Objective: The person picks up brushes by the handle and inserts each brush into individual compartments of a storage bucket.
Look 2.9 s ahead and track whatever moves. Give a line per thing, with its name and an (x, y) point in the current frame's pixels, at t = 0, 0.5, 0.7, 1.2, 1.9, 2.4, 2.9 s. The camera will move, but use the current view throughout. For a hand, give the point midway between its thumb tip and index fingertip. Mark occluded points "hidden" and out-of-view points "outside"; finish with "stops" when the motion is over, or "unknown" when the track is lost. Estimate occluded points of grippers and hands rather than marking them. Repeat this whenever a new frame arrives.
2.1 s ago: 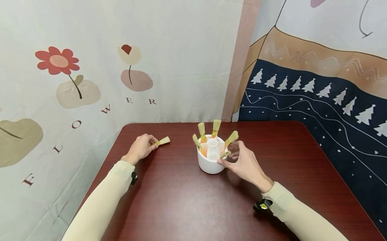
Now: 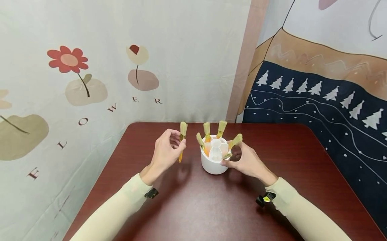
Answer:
small paintbrush with orange handle and pale bristles: (182, 140) (188, 141) (190, 140) (197, 141) (205, 143) (207, 149) (207, 155)
left hand: (177, 139) (182, 139) (184, 139) (191, 141) (200, 144) (201, 150) (201, 155)

